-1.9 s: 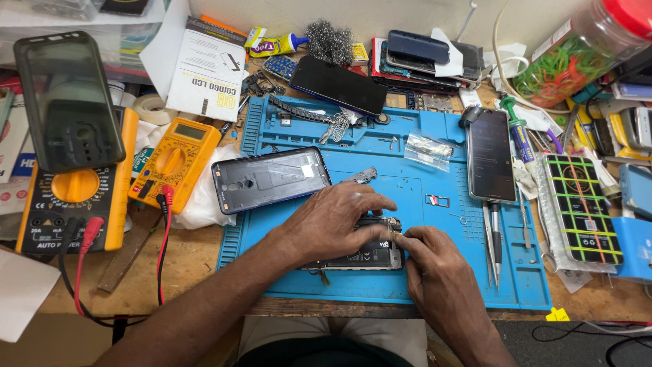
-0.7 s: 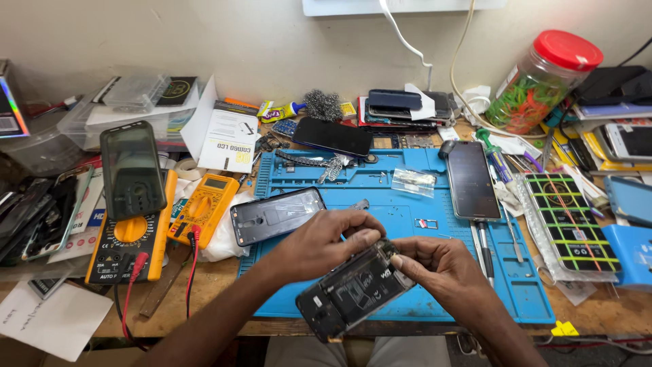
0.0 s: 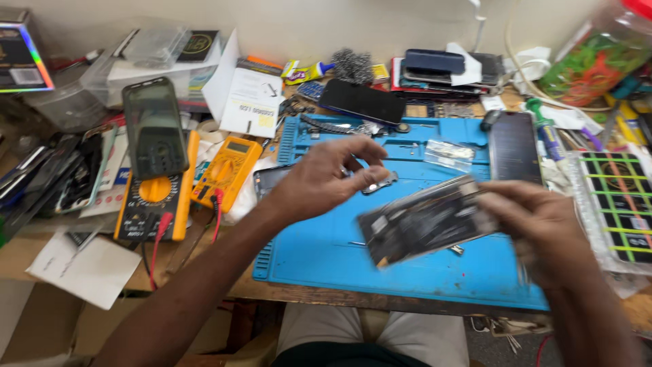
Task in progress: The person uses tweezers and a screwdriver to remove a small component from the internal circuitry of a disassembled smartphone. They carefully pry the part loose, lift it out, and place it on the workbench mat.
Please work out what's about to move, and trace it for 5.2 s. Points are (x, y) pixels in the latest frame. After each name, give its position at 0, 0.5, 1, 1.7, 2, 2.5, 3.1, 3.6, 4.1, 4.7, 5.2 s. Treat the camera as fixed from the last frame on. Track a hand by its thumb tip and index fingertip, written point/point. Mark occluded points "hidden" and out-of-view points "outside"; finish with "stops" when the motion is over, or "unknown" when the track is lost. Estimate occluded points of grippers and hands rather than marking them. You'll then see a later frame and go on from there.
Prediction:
opened smartphone with exposed battery: (426, 221) (454, 195) (458, 210) (365, 233) (364, 234) (367, 236) stops
thin black antenna cable: (358, 244) (357, 247) (337, 214) (312, 176) stops
left hand: (382, 176)/(383, 163) (349, 254)/(356, 241) (307, 184)/(314, 179) (347, 264)/(354, 204) (345, 261)/(354, 207) (367, 257)/(386, 216) (373, 223)/(386, 214) (382, 229)/(409, 207) (382, 221)/(386, 212) (378, 223)/(387, 216) (379, 226)/(397, 209)
right hand: (492, 201)/(481, 189) (522, 200)/(516, 191) (527, 216)/(519, 205) (430, 227)/(427, 212) (431, 244)/(426, 229) (414, 256)/(411, 232) (415, 234)/(418, 228) (416, 233)/(420, 226) (414, 234)/(421, 229) (410, 235)/(418, 228) (418, 237)/(415, 222)

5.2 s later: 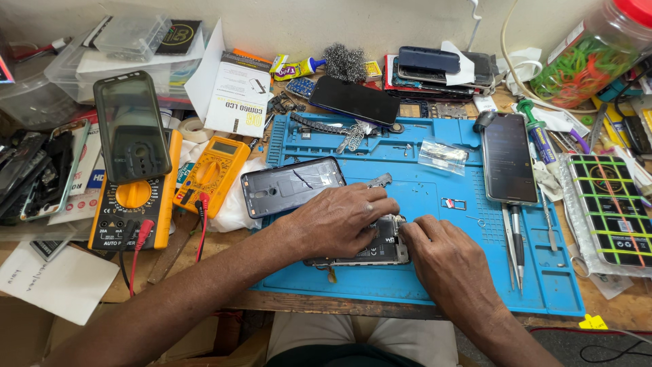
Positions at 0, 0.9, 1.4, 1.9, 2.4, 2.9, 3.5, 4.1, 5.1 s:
opened smartphone with exposed battery: (359, 248) (359, 252) (358, 251) (362, 251) (378, 246) (379, 247) (369, 243) (367, 247) (365, 249)
metal tweezers: (510, 247) (510, 247) (510, 247) (510, 247) (526, 219) (538, 238) (555, 221) (461, 222) (454, 225)
left hand: (371, 233)/(390, 215) (374, 233)/(391, 232) (372, 240)/(391, 236) (374, 244)/(400, 235) (380, 238)/(403, 231) (375, 242)/(406, 232) (374, 237)/(397, 232) stops
right hand: (411, 243)/(408, 227) (419, 245)/(406, 228) (430, 238)/(428, 222) (507, 257)/(513, 240) (509, 239)/(509, 220) (526, 262)/(535, 245) (548, 278)/(560, 239) (428, 237)/(430, 227) (424, 239)/(426, 233)

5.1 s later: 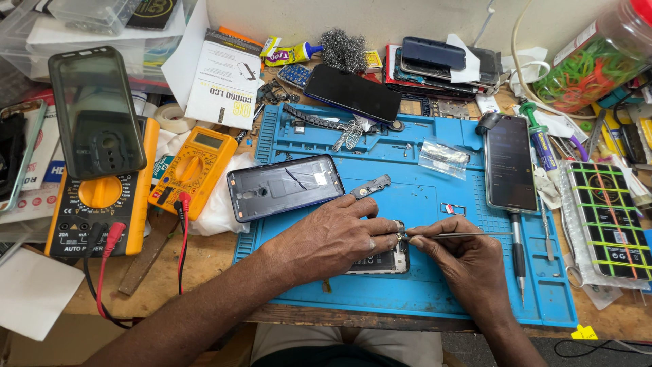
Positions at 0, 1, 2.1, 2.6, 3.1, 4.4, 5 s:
opened smartphone with exposed battery: (360, 254) (361, 254) (364, 252) (364, 253) (366, 251) (379, 222) (379, 215)
metal tweezers: (458, 236) (458, 235) (455, 231) (488, 233) (503, 266) (471, 262) (471, 262)
left hand: (365, 244)/(392, 239) (364, 246)/(393, 237) (371, 250)/(393, 237) (368, 251)/(398, 236) (373, 278)/(382, 213) (392, 152)/(385, 169) (388, 151)/(386, 168)
right hand: (419, 243)/(421, 236) (419, 241)/(420, 235) (417, 238)/(420, 236) (435, 228)/(441, 226) (492, 281)/(513, 251) (413, 167)/(404, 156) (402, 168)/(398, 154)

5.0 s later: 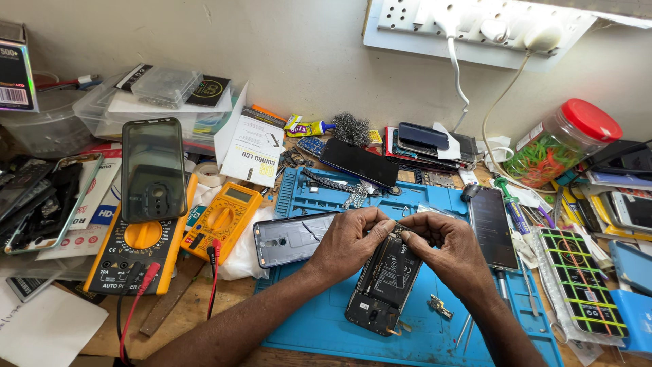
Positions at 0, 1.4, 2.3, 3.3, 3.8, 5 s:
metal tweezers: (467, 326) (467, 326) (497, 317) (439, 214) (436, 216) (433, 206)
left hand: (393, 224)/(390, 238) (392, 234)/(388, 240) (385, 228)/(391, 227) stops
right hand: (403, 238)/(399, 226) (406, 237)/(401, 224) (496, 322)/(508, 334) (426, 219)/(442, 206) (422, 221)/(438, 209) (423, 210)/(438, 194)

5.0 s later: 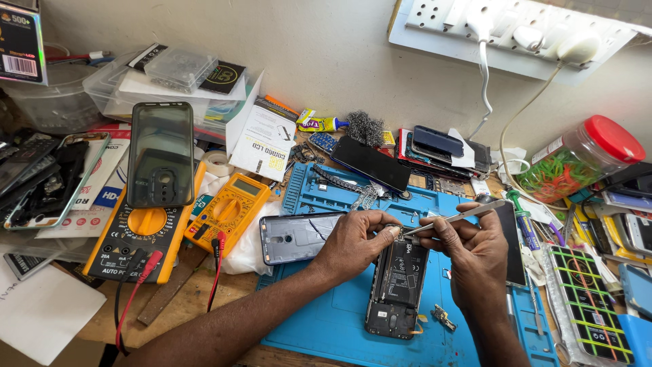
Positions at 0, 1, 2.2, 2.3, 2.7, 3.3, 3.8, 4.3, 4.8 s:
metal tweezers: (454, 218) (454, 249) (448, 259) (447, 260) (450, 261) (447, 262) (454, 258) (445, 264) (450, 259)
right hand: (441, 221)/(456, 206) (430, 246)/(455, 239) (425, 252)/(451, 248) (424, 252)/(449, 251) (425, 253)/(449, 251) (420, 253)/(445, 250) (429, 250)/(455, 246) (420, 257)/(443, 253) (424, 252)/(448, 249)

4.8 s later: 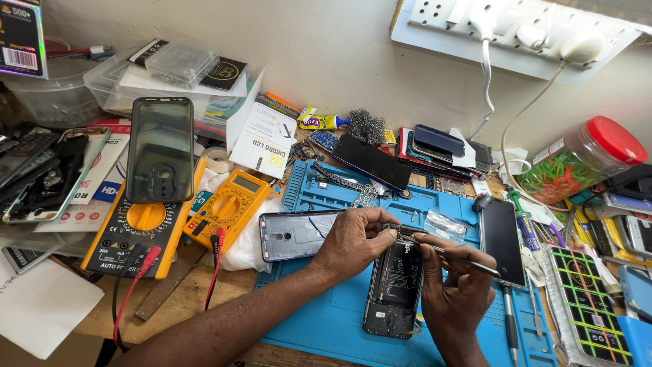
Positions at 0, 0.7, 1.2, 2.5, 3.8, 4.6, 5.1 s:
metal tweezers: (452, 255) (450, 253) (455, 252) (461, 251) (489, 246) (448, 255) (446, 252)
left hand: (392, 233)/(395, 229) (393, 234)/(394, 232) (393, 234)/(393, 232) (390, 228)/(398, 231) (399, 271)/(407, 226) (397, 281)/(412, 227) (397, 282)/(411, 227)
right hand: (425, 249)/(450, 245) (421, 249)/(448, 244) (428, 249)/(453, 243) (435, 246)/(458, 242) (468, 241)/(494, 231) (420, 253)/(438, 246) (420, 250)/(436, 243)

